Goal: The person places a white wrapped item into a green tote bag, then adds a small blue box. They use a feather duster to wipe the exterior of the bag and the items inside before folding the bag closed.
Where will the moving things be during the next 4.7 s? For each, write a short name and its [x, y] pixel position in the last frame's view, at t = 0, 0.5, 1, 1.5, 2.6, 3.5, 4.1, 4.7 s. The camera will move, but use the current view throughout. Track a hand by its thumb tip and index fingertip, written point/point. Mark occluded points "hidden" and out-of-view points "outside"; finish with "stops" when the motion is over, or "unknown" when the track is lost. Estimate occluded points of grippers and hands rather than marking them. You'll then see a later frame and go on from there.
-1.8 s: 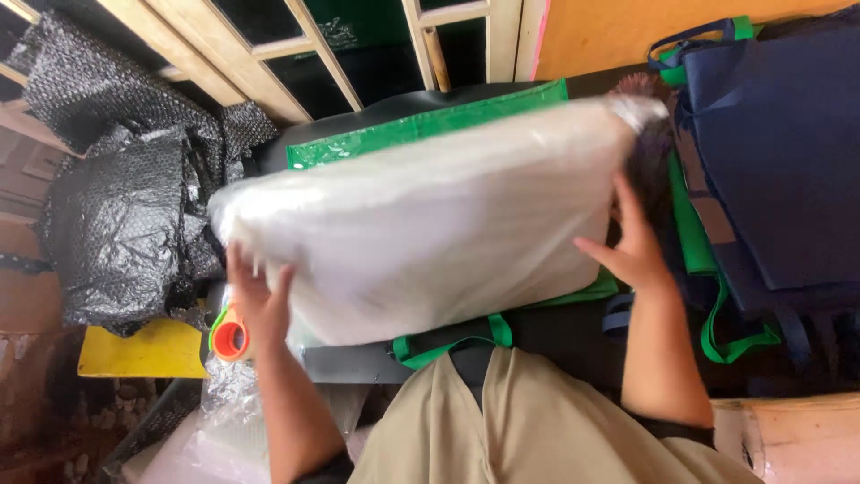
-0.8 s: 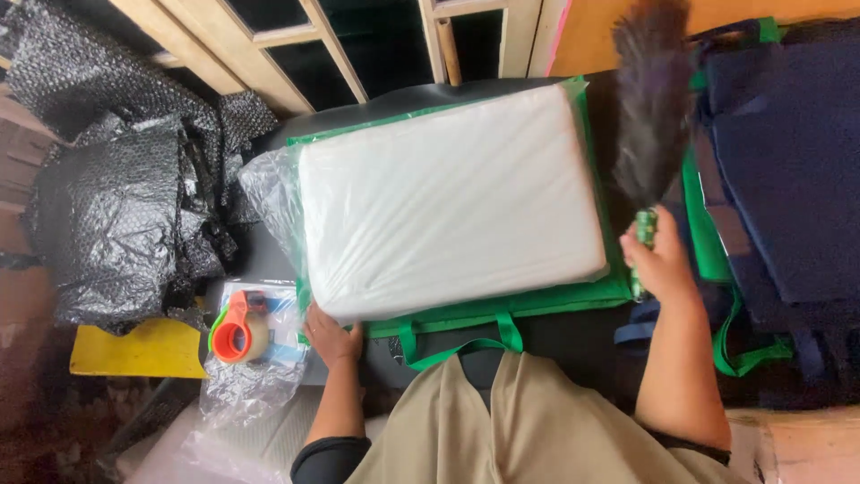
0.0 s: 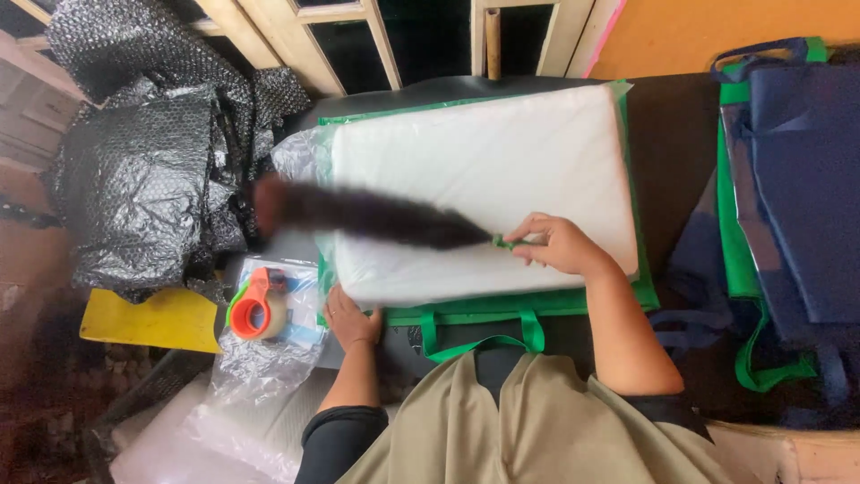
white plastic-wrapped pillow: [481, 192] [481, 192] [481, 192] [481, 192] [481, 192] [481, 192] [481, 195] [498, 213]
feather duster: [403, 222] [404, 204] [436, 175] [509, 172] [518, 216] [666, 170] [836, 192] [847, 248]
left hand: [377, 307]/[342, 285] [377, 305]/[343, 283] [379, 304]/[343, 282] [378, 302]/[343, 280] [375, 302]/[341, 280] [377, 302]/[340, 282] [374, 302]/[341, 285] [340, 296]/[333, 283]
right hand: [514, 252]/[508, 241] [505, 247]/[501, 236] [540, 234]/[536, 218] [598, 247]/[599, 235] [623, 277]/[620, 262] [684, 273]/[688, 263] [771, 280]/[790, 274] [638, 268]/[661, 253]

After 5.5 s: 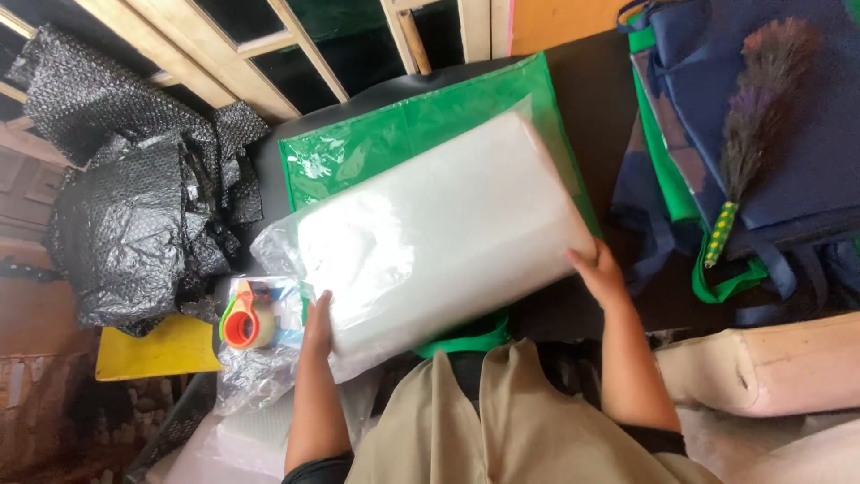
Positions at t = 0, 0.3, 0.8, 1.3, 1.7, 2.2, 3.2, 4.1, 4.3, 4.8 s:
white plastic-wrapped pillow: [441, 239] [464, 251] [535, 258] [568, 336] [572, 351] [562, 352] [526, 318] [513, 271] [496, 240] [469, 220]
green tote bag with clear window: [403, 141] [403, 141] [403, 141] [403, 141] [413, 188] [418, 190] [374, 177] [376, 170] [370, 171] [372, 164]
left hand: [328, 290]/[315, 297] [321, 284]/[327, 291] [410, 349]/[405, 339] [340, 249]/[342, 251] [417, 318]/[430, 309] [397, 227]/[402, 239] [401, 311]/[385, 251] [373, 310]/[365, 307] [366, 309]/[359, 306] [363, 300]/[353, 295]
right hand: [565, 249]/[589, 238] [604, 275]/[633, 268] [457, 294]/[464, 279] [564, 394]/[567, 391] [519, 375]/[531, 364] [542, 411]/[555, 385] [499, 311]/[506, 290] [441, 379]/[410, 328] [404, 309]/[395, 277] [367, 301]/[383, 256]

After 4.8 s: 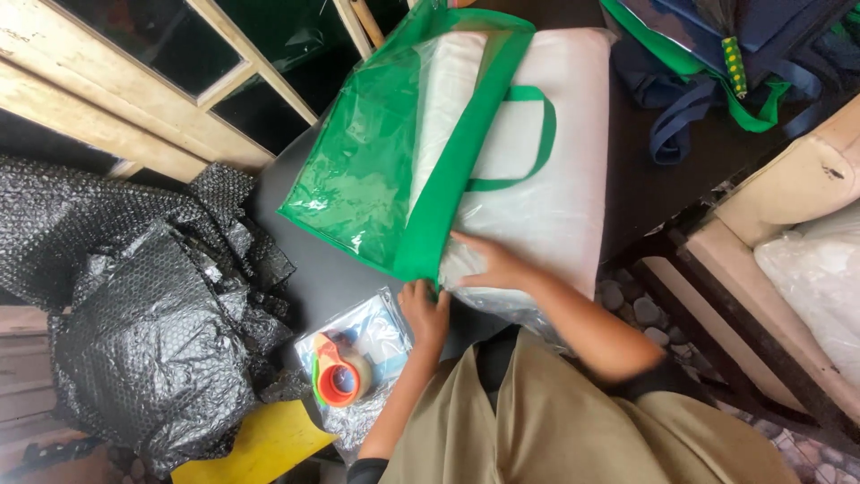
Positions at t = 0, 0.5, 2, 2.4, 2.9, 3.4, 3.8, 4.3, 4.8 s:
white plastic-wrapped pillow: [513, 164] [507, 161] [404, 202] [396, 209] [410, 197] [413, 157] [410, 156] [414, 147] [444, 134]
green tote bag with clear window: [403, 148] [408, 140] [409, 170] [406, 172] [438, 174] [440, 143] [437, 144] [441, 138] [467, 129]
left hand: [443, 294]/[433, 293] [437, 292]/[428, 289] [478, 304]/[460, 302] [545, 263]/[501, 260] [527, 242]/[530, 249] [523, 169]/[513, 179] [535, 159]/[526, 174] [587, 172]/[574, 187] [503, 234]/[494, 246]
right hand: [460, 286]/[452, 235] [520, 302]/[534, 297] [544, 146]/[538, 111] [526, 153]/[518, 147] [539, 193]/[543, 198] [563, 126]/[571, 119] [598, 146]/[564, 121] [584, 175]/[567, 114] [608, 91]/[601, 80]

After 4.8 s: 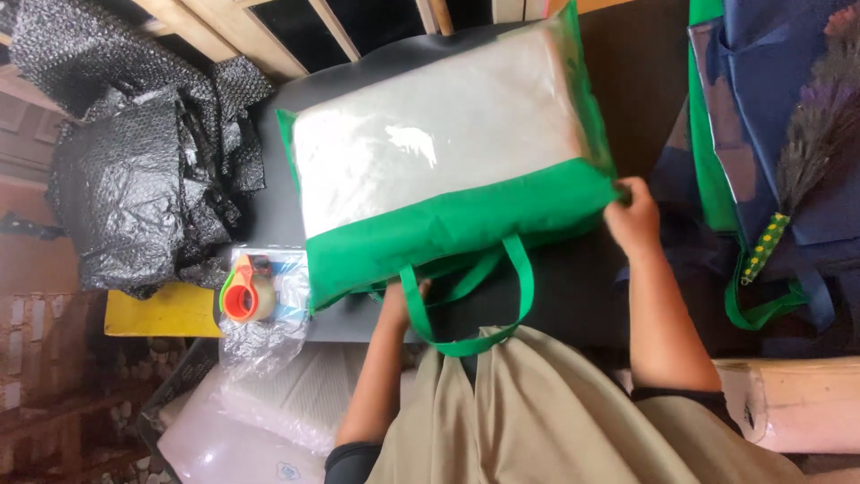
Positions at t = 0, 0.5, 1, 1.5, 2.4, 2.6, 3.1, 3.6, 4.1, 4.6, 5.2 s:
orange tape dispenser: [246, 294] [246, 294] [246, 294] [246, 294] [245, 252] [254, 234] stops
clear plastic sleeve of blue cards: [266, 316] [266, 316] [266, 316] [266, 316] [266, 316] [266, 316] [283, 308] [252, 314] [272, 310] [265, 307] [261, 307]
left hand: [431, 273]/[424, 275] [365, 292]/[346, 285] [328, 244]/[348, 238] [285, 295]/[285, 298] [274, 264]/[230, 256] [273, 240]/[250, 235] [245, 386]/[246, 384] [227, 351]/[227, 347] [258, 314]/[255, 319] [258, 306]/[268, 303] [250, 293]/[266, 330]
right hand: [611, 201]/[614, 185] [632, 263]/[634, 241] [464, 287]/[459, 250] [463, 276]/[466, 242] [451, 304]/[461, 269] [451, 301]/[461, 268] [466, 282]/[473, 265] [462, 282]/[470, 263] [467, 284]/[470, 263] [465, 282]/[470, 261] [337, 311]/[335, 292]

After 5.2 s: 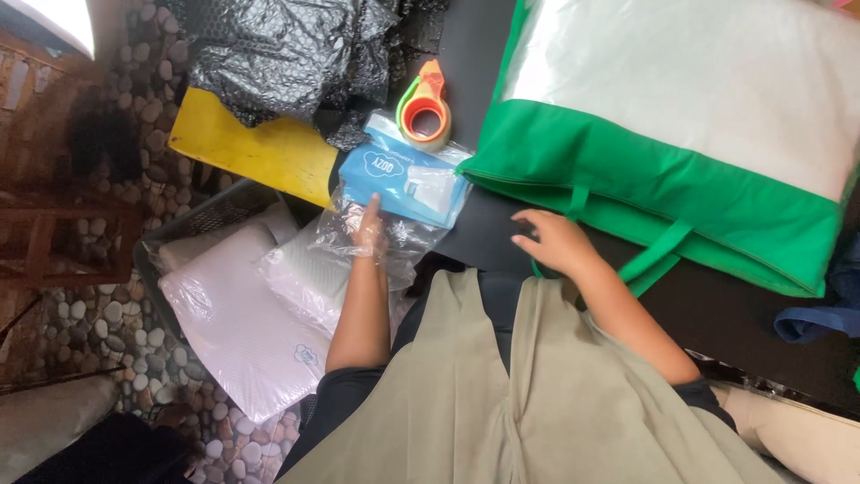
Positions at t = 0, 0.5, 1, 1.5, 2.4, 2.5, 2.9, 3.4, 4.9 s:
green tote bag with clear window: [672, 141] [672, 141] [672, 141] [672, 141] [672, 141] [675, 121] [737, 133] [747, 119] [683, 112]
blue QOZY product card: hidden [394, 219] [360, 264] [313, 316] outside [850, 314] [706, 309] [606, 211] [704, 90]
clear plastic sleeve of blue cards: [390, 195] [404, 187] [401, 186] [401, 188] [368, 198] stops
left hand: [385, 175]/[365, 218] [390, 240]/[374, 230] [333, 288]/[322, 291] [287, 359]/[263, 357] [578, 230]/[543, 207] [578, 222]/[571, 216] [621, 212]/[629, 212] [582, 223]/[611, 191] [435, 166]/[423, 163]
right hand: [518, 241]/[514, 218] [452, 223]/[450, 194] [450, 224]/[450, 193] [466, 243]/[454, 201] [816, 323]/[817, 314] [797, 350]/[801, 345] [685, 345]/[686, 348] [633, 234]/[633, 233] [536, 213]/[547, 201]

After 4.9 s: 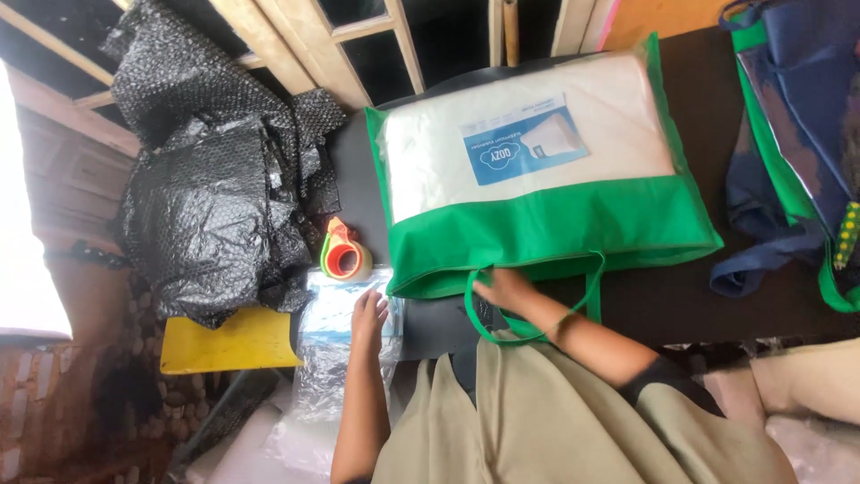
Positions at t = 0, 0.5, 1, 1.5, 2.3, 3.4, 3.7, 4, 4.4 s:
green tote bag with clear window: [535, 168] [529, 180] [532, 185] [534, 189] [521, 192] stops
feather duster: [849, 231] [849, 231] [849, 231] [849, 231] outside [452, 206] [482, 121] [451, 213] [478, 219]
left hand: [375, 290]/[370, 291] [406, 288]/[403, 285] [388, 285]/[385, 283] [373, 276]/[374, 278] [362, 326]/[353, 319] [462, 274]/[410, 247] [468, 278]/[410, 243] [467, 272]/[414, 248] [466, 276]/[423, 261]
right hand: [474, 289]/[480, 275] [403, 301]/[411, 293] [439, 286]/[443, 289] [648, 271]/[646, 274] [816, 231]/[841, 239] [557, 219]/[546, 202] [549, 178]/[546, 168] [549, 205]/[540, 195] [590, 226]/[578, 206]

